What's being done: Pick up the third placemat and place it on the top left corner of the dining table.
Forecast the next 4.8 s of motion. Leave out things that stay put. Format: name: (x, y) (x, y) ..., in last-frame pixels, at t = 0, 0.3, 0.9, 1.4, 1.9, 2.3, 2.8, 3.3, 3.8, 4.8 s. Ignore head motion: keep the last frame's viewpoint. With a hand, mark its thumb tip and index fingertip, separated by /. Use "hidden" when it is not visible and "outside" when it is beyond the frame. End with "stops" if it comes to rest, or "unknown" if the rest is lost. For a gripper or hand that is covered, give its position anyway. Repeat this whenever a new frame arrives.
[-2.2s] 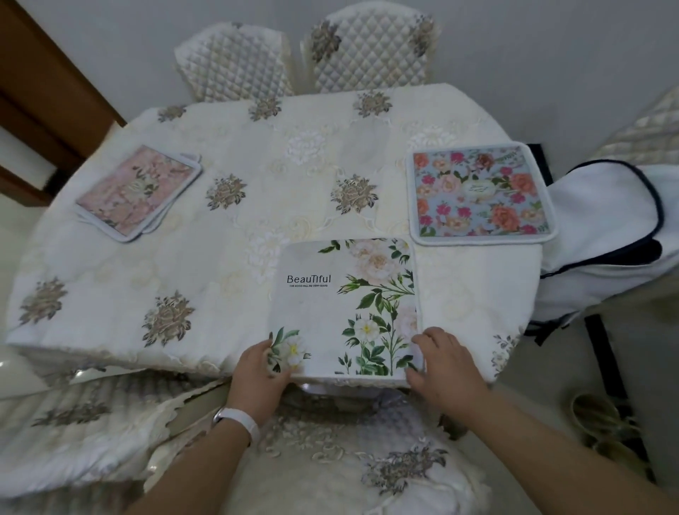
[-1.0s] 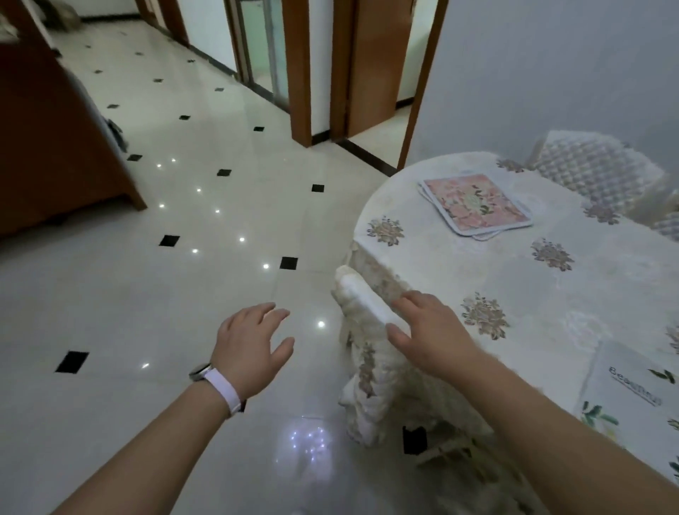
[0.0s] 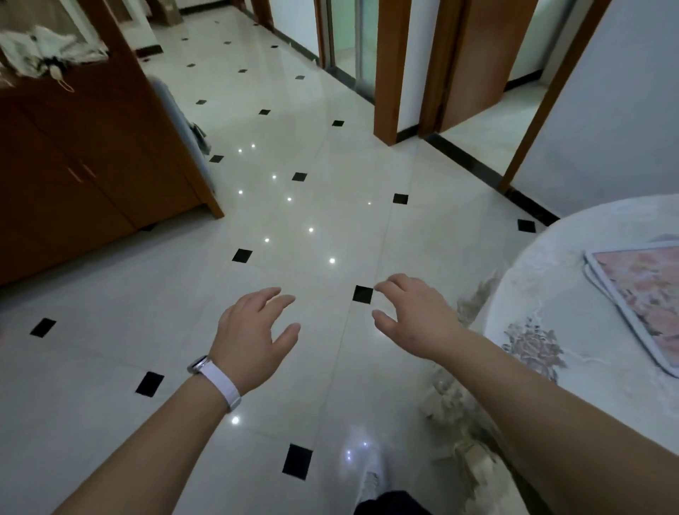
pink floral placemat: (658, 297) (658, 297) (658, 297) (658, 297) (658, 297) (658, 297) (658, 297) (658, 297) (658, 297) outside
left hand: (294, 325)/(290, 304) (324, 254)/(320, 240) (345, 141)/(351, 139) (408, 128)/(416, 129) (512, 107)/(517, 111) (582, 115)/(591, 119) (667, 115)/(677, 130) outside (673, 213)/outside (674, 242)/(675, 244)
right hand: (376, 311)/(378, 287) (394, 250)/(398, 233) (398, 153)/(411, 147) (456, 152)/(472, 150) (557, 141)/(572, 143) (624, 158)/(641, 165) (674, 150)/outside (677, 184)/outside outside outside

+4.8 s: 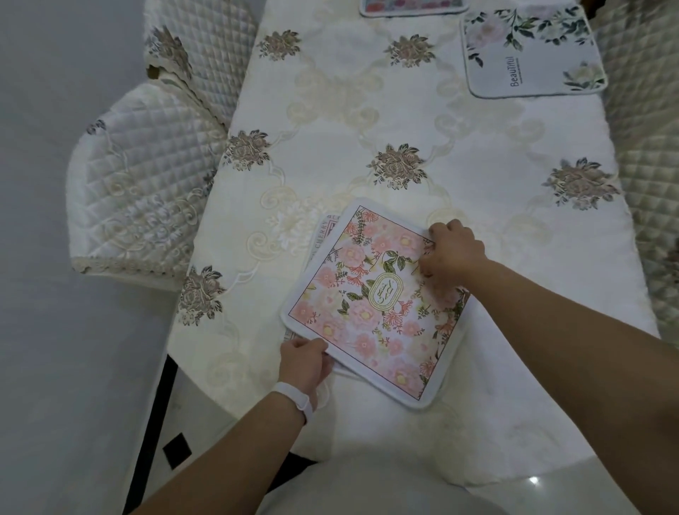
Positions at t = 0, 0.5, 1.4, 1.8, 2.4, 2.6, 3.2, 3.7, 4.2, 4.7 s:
pink floral placemat: (384, 291) (378, 305) (364, 326) (351, 367) (412, 439) (472, 472) outside outside outside (619, 257)
left hand: (324, 346)/(318, 343) (326, 351)/(314, 320) (285, 347)/(286, 332) (267, 373)/(268, 354) (317, 421)/(322, 405) (372, 448)/(380, 437) outside (660, 462)/(658, 444) (592, 316)/(583, 303) (551, 253)/(534, 245)
right hand: (427, 258)/(435, 236) (438, 268)/(441, 265) (445, 322)/(452, 321) (441, 400)/(447, 398) outside outside outside outside outside outside

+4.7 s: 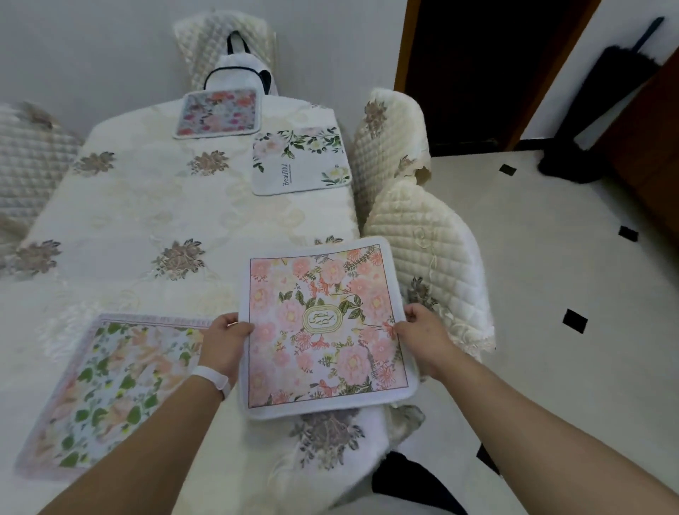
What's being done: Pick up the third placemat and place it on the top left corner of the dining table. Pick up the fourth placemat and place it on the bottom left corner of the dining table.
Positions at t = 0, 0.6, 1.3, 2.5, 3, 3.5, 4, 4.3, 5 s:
pink floral placemat: (323, 319) (313, 298) stops
green-leaf placemat with lettered border: (119, 388) (119, 388) (119, 388) (119, 388) (119, 388) (119, 388) (119, 388) (128, 402) (142, 397)
left hand: (253, 327)/(247, 320) (250, 300)/(245, 294) (247, 307)/(237, 298) outside outside outside outside outside (46, 410)/(40, 391)
right hand: (398, 326)/(393, 319) (373, 298)/(371, 295) (368, 294)/(375, 286) (228, 384)/(217, 364) (188, 453)/(180, 423) outside (126, 489)/(146, 461) (155, 423)/(174, 404) (184, 397)/(205, 380)

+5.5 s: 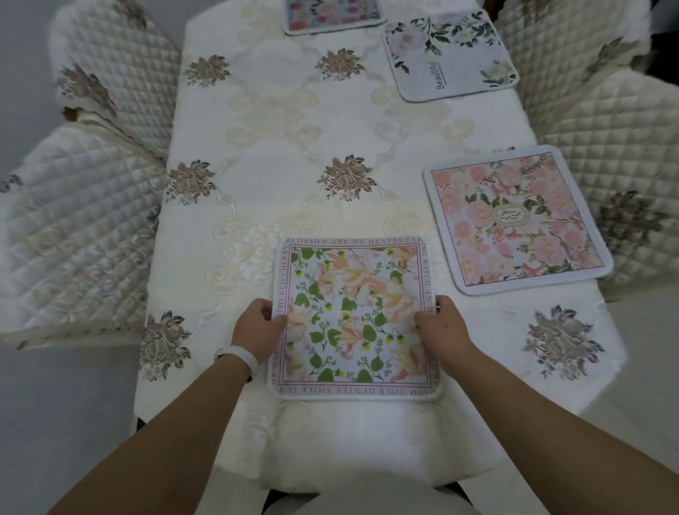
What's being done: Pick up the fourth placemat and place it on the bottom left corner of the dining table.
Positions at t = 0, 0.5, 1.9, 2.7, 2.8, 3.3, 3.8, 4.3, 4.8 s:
green-leaf placemat with lettered border: (353, 313) (342, 315) outside outside outside outside (56, 151) (125, 108) (142, 112)
left hand: (284, 314)/(279, 313) (272, 326)/(267, 325) outside outside outside outside outside (52, 67)/(54, 53) (79, 61)/(92, 49)
right hand: (419, 313)/(420, 305) (412, 310)/(409, 298) outside outside outside outside (42, 138)/(53, 117) (115, 126)/(131, 115) (125, 144)/(136, 132)

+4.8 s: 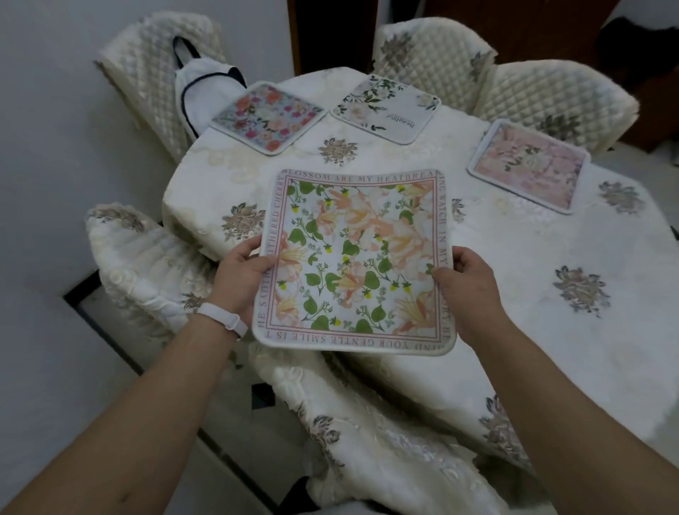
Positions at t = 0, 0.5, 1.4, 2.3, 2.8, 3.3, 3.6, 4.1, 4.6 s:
green-leaf placemat with lettered border: (355, 258) (338, 244) (266, 191) (278, 202) (259, 190) (270, 198) (271, 208) stops
left hand: (277, 259)/(281, 239) (249, 237)/(250, 218) (221, 175)/(220, 174) (234, 205)/(236, 201) (218, 202)/(222, 190) (229, 191)/(238, 182) (234, 193)/(243, 185) (227, 208)/(233, 196) (218, 222)/(224, 204)
right hand: (437, 270)/(433, 255) (418, 265)/(417, 249) (310, 217)/(314, 212) (296, 244)/(303, 241) (308, 229)/(308, 228) (299, 251)/(303, 248) (290, 271)/(294, 268) (285, 271)/(310, 258) (276, 272)/(302, 254)

